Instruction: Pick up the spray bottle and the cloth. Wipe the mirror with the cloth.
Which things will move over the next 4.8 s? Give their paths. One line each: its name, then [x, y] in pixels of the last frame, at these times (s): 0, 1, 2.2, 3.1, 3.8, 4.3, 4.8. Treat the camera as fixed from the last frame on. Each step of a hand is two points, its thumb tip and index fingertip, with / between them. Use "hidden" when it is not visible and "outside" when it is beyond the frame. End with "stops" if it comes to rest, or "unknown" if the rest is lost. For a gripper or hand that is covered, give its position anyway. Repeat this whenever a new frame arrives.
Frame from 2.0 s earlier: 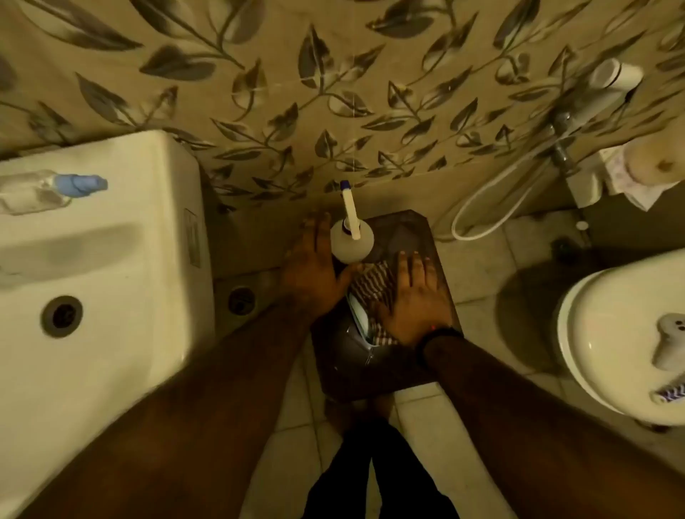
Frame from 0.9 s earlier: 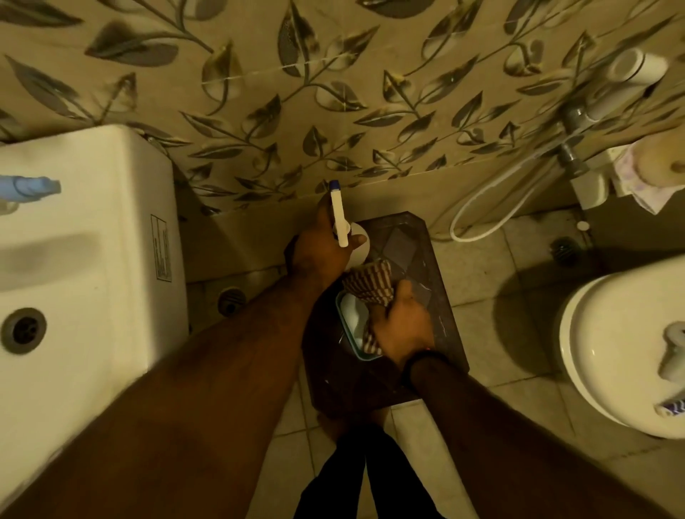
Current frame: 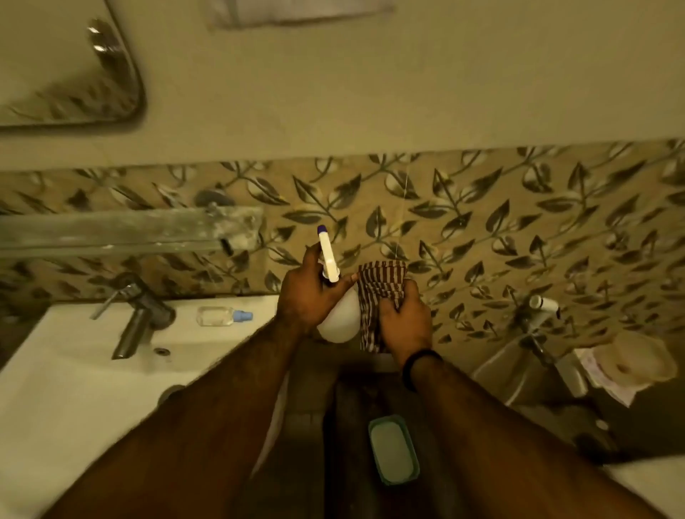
white spray bottle with blue nozzle: [338, 308] [79, 187] outside outside outside outside outside
brown striped cloth: [378, 294] [142, 72] outside outside outside outside outside
left hand: [354, 273]/[324, 248] outside outside outside outside outside outside
right hand: [384, 298]/[395, 277] [165, 76]/[174, 16] outside outside outside outside outside

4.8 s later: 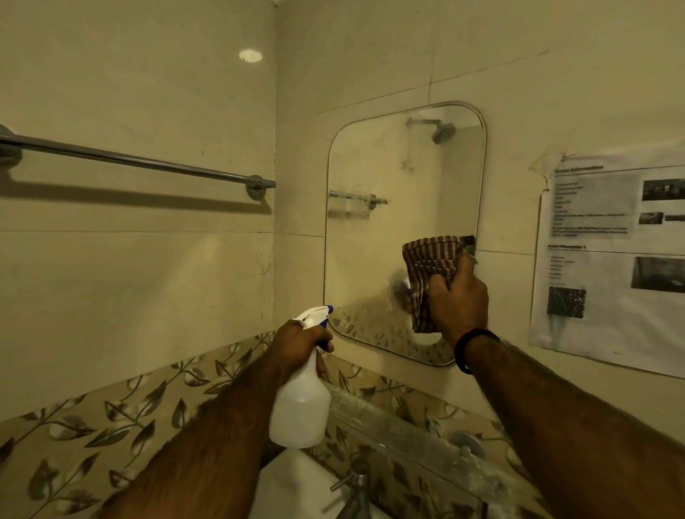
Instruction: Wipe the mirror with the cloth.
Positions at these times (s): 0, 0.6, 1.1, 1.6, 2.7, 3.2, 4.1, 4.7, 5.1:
white spray bottle with blue nozzle: [302, 393] [312, 390] [304, 383] [309, 358] [337, 346] [343, 347] [321, 341] [320, 348] [314, 364]
brown striped cloth: [429, 271] [460, 272] [448, 274] [433, 197] [415, 150] [447, 111] [375, 133] [355, 178] [346, 241]
left hand: [328, 335]/[327, 331] [334, 334]/[334, 335] [322, 330]/[320, 330] [326, 306]/[321, 305] [346, 297]/[333, 290] [353, 298]/[341, 293] [331, 296]/[326, 283] [330, 304]/[327, 294] [323, 319]/[318, 304]
right hand: [439, 275]/[452, 255] [470, 278]/[485, 256] [455, 280]/[471, 256] [436, 209]/[455, 179] [397, 190]/[396, 156] [426, 154]/[431, 116] [352, 168]/[356, 132] [332, 207]/[330, 176] [326, 267]/[318, 239]

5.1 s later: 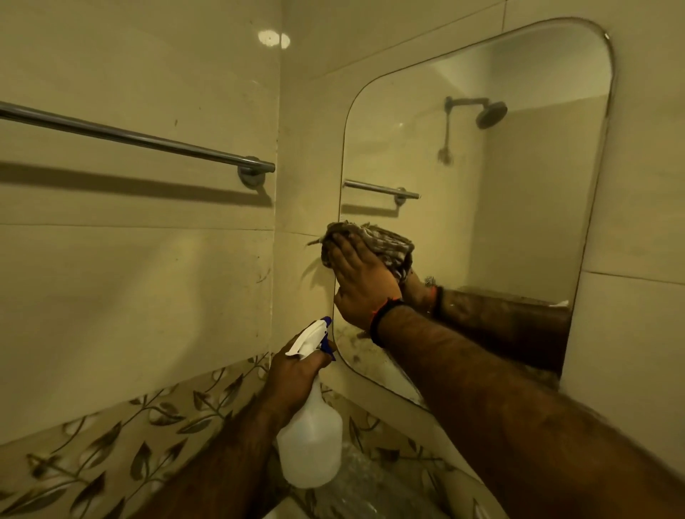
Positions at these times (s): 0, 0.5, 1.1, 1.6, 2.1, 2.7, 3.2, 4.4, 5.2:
white spray bottle with blue nozzle: [311, 423] [297, 443] [306, 445] [317, 445] [331, 437] [341, 420] [346, 414] [385, 465] outside
brown striped cloth: [364, 246] [361, 317] [377, 343] [387, 341] [407, 292] [443, 162] [478, 95] [542, 134] [510, 295]
left hand: [327, 356]/[323, 332] [313, 369]/[310, 353] [321, 370]/[308, 350] [336, 371]/[324, 346] [351, 362]/[341, 334] [360, 347]/[350, 321] [365, 343]/[351, 313] [405, 383]/[392, 346] [396, 431]/[389, 385]
right hand: [335, 281]/[326, 241] [339, 357]/[323, 317] [353, 387]/[330, 351] [365, 384]/[341, 346] [379, 337]/[360, 292] [408, 211]/[397, 165] [433, 154]/[428, 101] [482, 201]/[479, 137] [454, 351]/[456, 287]

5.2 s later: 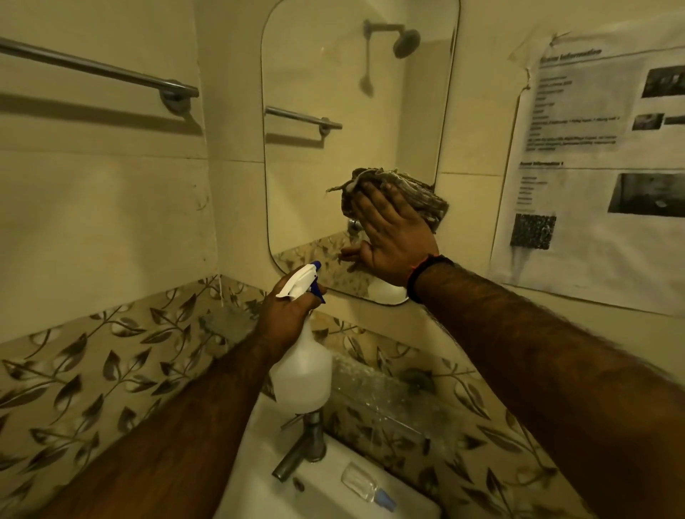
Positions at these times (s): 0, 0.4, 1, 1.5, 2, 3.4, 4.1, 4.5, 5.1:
white spray bottle with blue nozzle: [301, 356] [298, 366] [294, 362] [298, 348] [294, 341] [276, 304] [262, 295] stops
brown striped cloth: [393, 195] [385, 243] [376, 273] [374, 272] [363, 244] [340, 38] outside outside [293, 22]
left hand: [314, 299]/[310, 271] [311, 306]/[305, 281] [306, 302]/[300, 279] [311, 291]/[299, 268] [306, 285]/[295, 261] [284, 250]/[274, 222] [269, 242]/[259, 217] [263, 247]/[254, 219] [264, 249]/[254, 222]
right hand: [354, 239]/[356, 193] [357, 284]/[351, 243] [352, 308]/[338, 278] [359, 307]/[335, 291] [344, 272]/[323, 251] [337, 76]/[323, 41] [318, 32]/outside [304, 32]/outside [286, 55]/[276, 25]

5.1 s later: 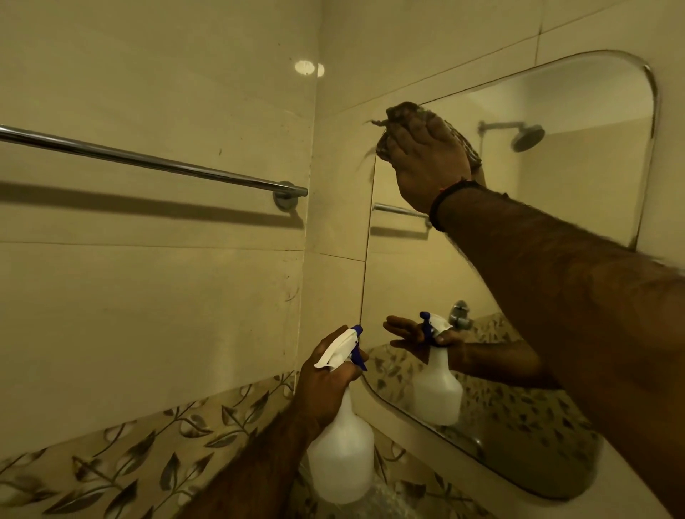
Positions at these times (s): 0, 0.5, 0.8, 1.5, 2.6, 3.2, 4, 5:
white spray bottle with blue nozzle: [341, 434] [344, 446] [344, 456] [342, 483] [359, 516] outside outside outside
brown striped cloth: [414, 128] [398, 189] [386, 250] [385, 339] [427, 392] [475, 416] [521, 443] [561, 459]
left hand: [355, 367]/[346, 331] [356, 375]/[346, 340] [354, 384]/[345, 347] [353, 404]/[343, 378] [373, 425]/[361, 390] [401, 446]/[385, 400] [438, 472]/[419, 420] [453, 477]/[431, 415]
right hand: [403, 159]/[394, 132] [383, 219]/[371, 191] [371, 282]/[357, 257] [368, 372]/[349, 345] [419, 435]/[392, 416] [470, 471]/[437, 445] [515, 497]/[474, 472] [560, 515]/[505, 480]

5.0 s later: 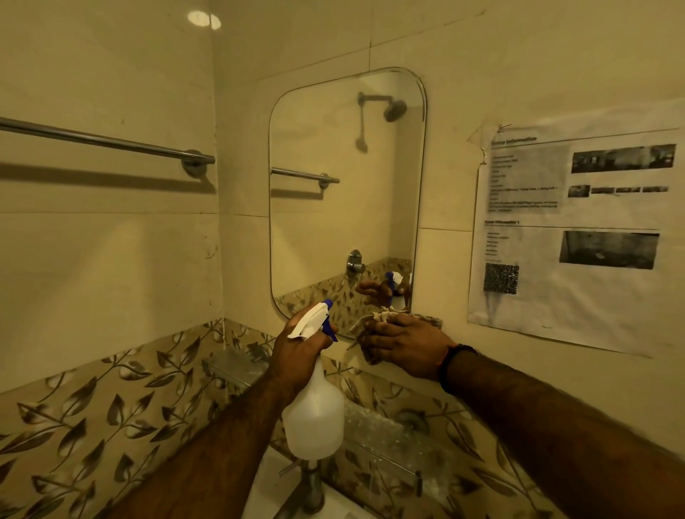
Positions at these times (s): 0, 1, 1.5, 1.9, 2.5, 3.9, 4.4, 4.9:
white spray bottle with blue nozzle: [315, 399] [319, 397] [319, 383] [313, 339] [314, 307] [308, 357] [297, 371] [296, 380]
brown striped cloth: [395, 324] [406, 273] [396, 202] [381, 111] [379, 83] [379, 257] [376, 319] [374, 339]
left hand: [327, 337]/[316, 309] [331, 336]/[321, 306] [331, 322]/[323, 293] [324, 283]/[314, 255] [323, 255]/[314, 230] [317, 302]/[312, 281] [309, 311]/[298, 291] [309, 321]/[296, 300]
right hand: [393, 354]/[365, 343] [400, 302]/[381, 285] [396, 234]/[367, 211] [380, 137]/[357, 120] [374, 102]/[355, 88] [365, 288]/[346, 267] [370, 351]/[345, 330] [362, 364]/[339, 344]

